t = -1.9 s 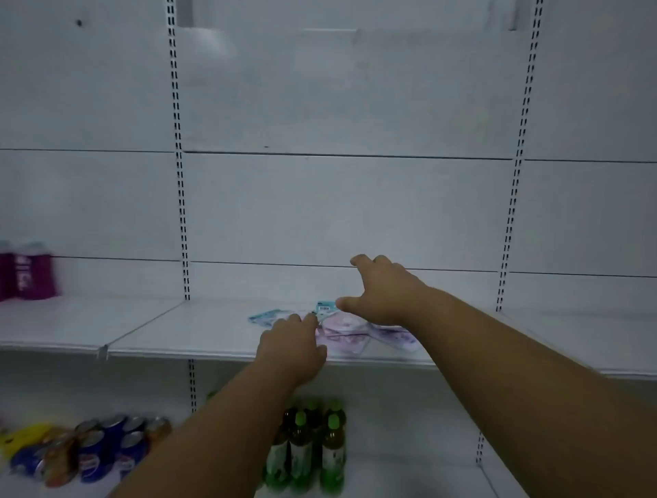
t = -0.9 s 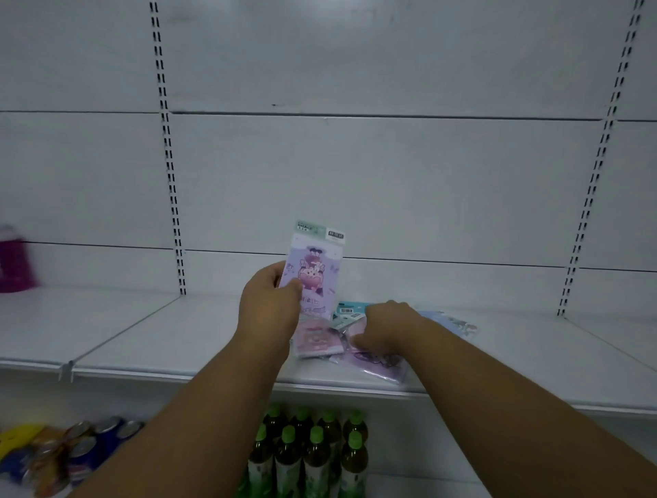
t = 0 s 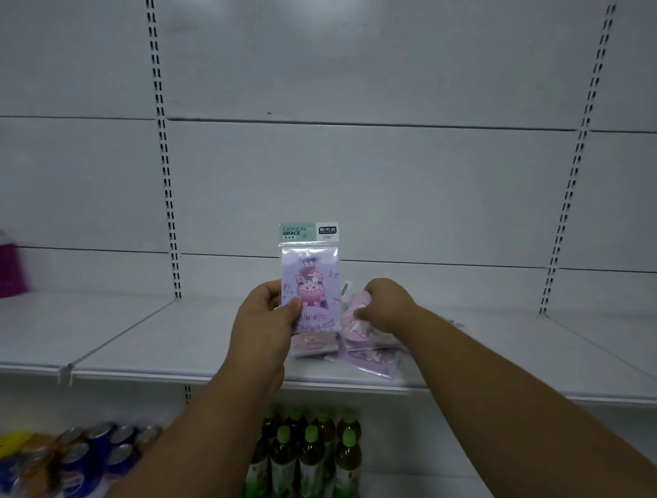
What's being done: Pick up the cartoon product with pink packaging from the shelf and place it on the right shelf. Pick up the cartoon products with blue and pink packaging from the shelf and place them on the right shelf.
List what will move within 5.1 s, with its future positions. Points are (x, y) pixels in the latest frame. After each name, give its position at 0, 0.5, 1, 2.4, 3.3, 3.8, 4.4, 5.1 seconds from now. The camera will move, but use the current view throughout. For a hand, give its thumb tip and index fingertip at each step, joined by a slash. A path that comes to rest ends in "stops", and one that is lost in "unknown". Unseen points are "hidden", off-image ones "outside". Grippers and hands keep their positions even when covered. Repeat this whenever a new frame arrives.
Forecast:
purple cartoon character packet: (310, 279) (444, 278) outside hidden outside stops
pink heart-shaped bear packet: (356, 316) (492, 290) outside outside hidden hidden hidden hidden
blue cartoon girl packet: (433, 323) (433, 323) (433, 323) (433, 323) (433, 323) (433, 323) (431, 312) (334, 254)
pink unicorn packet with teal header: (344, 317) (344, 317) (344, 317) (344, 317) (344, 317) (344, 317) (344, 317) (351, 331)
left hand: (293, 300)/(299, 288) (435, 299)/(440, 286) outside outside outside (517, 341)/(488, 337) (440, 321)/(396, 300) (336, 255)/(320, 262)
right hand: (356, 313)/(367, 304) (510, 288)/(512, 286) outside outside outside (589, 292)/(569, 266) (478, 279)/(472, 264) (354, 327)/(371, 317)

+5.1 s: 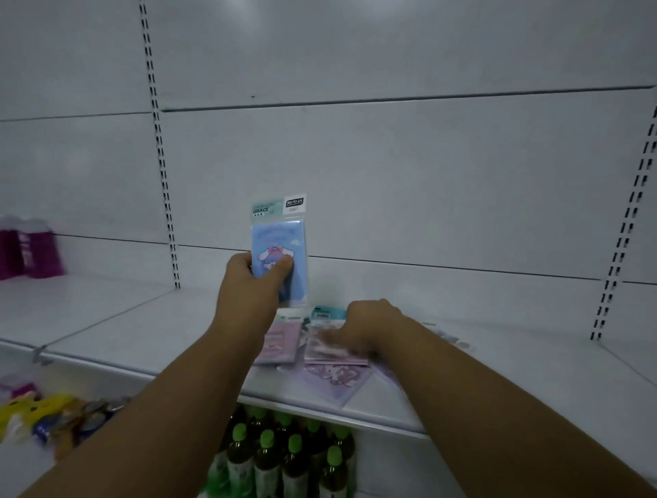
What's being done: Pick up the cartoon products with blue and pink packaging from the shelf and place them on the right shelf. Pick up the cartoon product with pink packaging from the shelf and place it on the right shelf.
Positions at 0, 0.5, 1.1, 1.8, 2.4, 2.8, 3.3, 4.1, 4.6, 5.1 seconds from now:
blue cartoon girl packet: (279, 252) (258, 257) (485, 272) outside outside outside stops
pink unicorn packet with teal header: (328, 339) (334, 315) (605, 291) outside outside outside outside hidden hidden hidden
left hand: (283, 252)/(270, 260) (255, 258)/(252, 264) (475, 283)/(473, 281) outside outside outside outside outside outside/(624, 406) (403, 358)/(382, 345)
right hand: (316, 337)/(348, 326) (328, 312)/(343, 296) (637, 301)/(630, 290) outside outside outside outside outside outside (439, 292)/(436, 260)

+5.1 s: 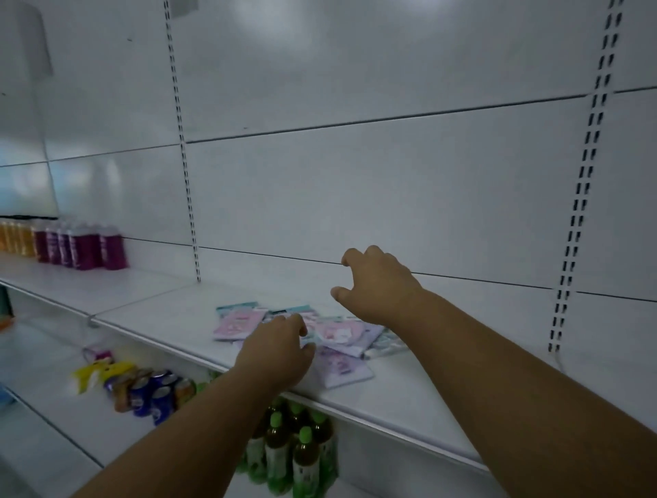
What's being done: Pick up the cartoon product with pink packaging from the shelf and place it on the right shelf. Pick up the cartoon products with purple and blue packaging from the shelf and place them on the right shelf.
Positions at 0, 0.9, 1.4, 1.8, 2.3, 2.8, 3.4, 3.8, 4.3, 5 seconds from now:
pink cartoon girl packet: (240, 323) (256, 263) (267, 268) (413, 291) outside outside outside outside stops
pink heart-shaped bear packet: (338, 333) (329, 327) (338, 304) (507, 325) outside outside outside outside hidden hidden
left hand: (316, 340)/(306, 329) (259, 283)/(240, 243) (251, 268)/(251, 258) (398, 304)/(393, 287) outside outside outside outside outside (324, 376)/(311, 369)
right hand: (331, 285)/(346, 260) (313, 322)/(342, 325) (333, 299)/(343, 288) (508, 330)/(531, 319) outside outside outside outside outside (326, 306)/(341, 274)

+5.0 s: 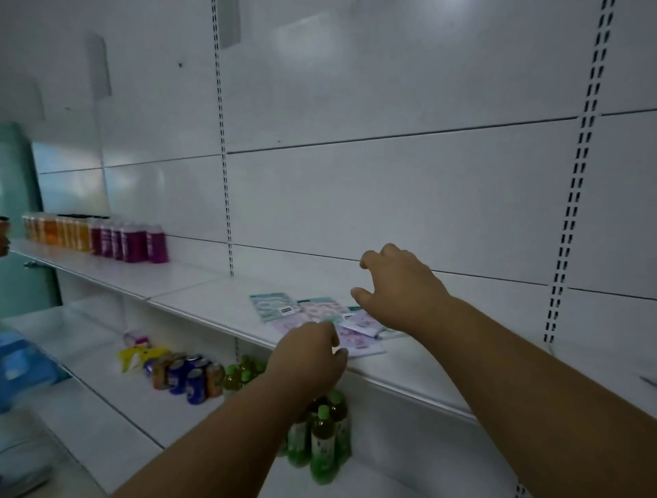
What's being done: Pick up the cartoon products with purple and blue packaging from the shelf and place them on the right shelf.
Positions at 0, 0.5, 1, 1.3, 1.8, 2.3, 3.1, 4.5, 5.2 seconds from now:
purple cartoon girl packet: (361, 322) (361, 322) (356, 285) (314, 257) (314, 265) (472, 300) outside hidden outside
blue unicorn packet with teal header: hidden (406, 339) (406, 339) (390, 326) (406, 299) (623, 298) outside outside outside
left hand: (347, 344)/(336, 339) (371, 304)/(345, 314) (358, 286)/(349, 279) (319, 253)/(318, 250) (315, 261)/(316, 254) (459, 297)/(463, 281) outside outside outside
right hand: (351, 286)/(362, 264) (354, 275)/(363, 264) (377, 282)/(387, 274) (371, 317)/(384, 322) (396, 284)/(399, 285) (627, 300)/(634, 312) outside outside outside

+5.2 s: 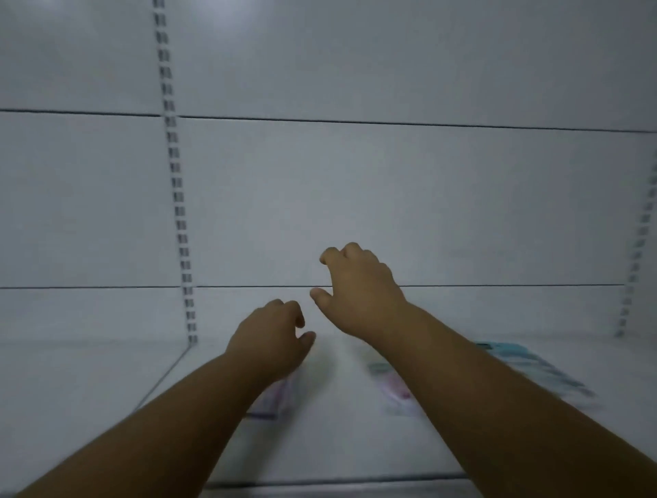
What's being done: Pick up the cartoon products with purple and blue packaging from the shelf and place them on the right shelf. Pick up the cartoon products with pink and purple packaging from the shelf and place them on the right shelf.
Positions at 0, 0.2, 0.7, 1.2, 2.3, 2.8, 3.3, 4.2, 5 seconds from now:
pink unicorn packet with teal header: outside outside outside outside outside outside (93, 386) (417, 330) (525, 375)
purple cartoon girl packet: outside outside outside outside outside (65, 315) (258, 358) hidden hidden
left hand: (316, 330)/(302, 322) (106, 383)/(96, 369) outside outside outside outside (80, 351)/(92, 334) (395, 295)/(390, 304) (505, 351)/(476, 323)
right hand: (312, 284)/(323, 258) (89, 321)/(124, 282) outside outside outside (28, 302)/(44, 295) (258, 342)/(270, 340) (450, 329)/(448, 341) (546, 362)/(571, 365)

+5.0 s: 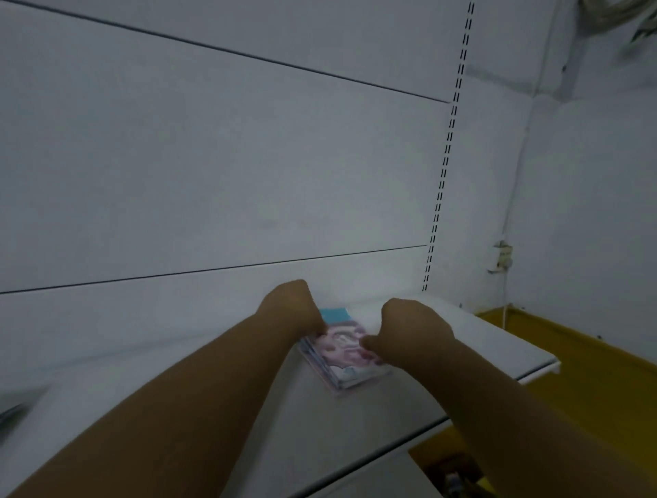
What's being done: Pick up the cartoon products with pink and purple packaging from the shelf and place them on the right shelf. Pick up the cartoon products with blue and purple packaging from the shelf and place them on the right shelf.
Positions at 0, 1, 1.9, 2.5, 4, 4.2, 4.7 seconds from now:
pink unicorn packet with teal header: (345, 349) hidden hidden hidden (303, 375) stops

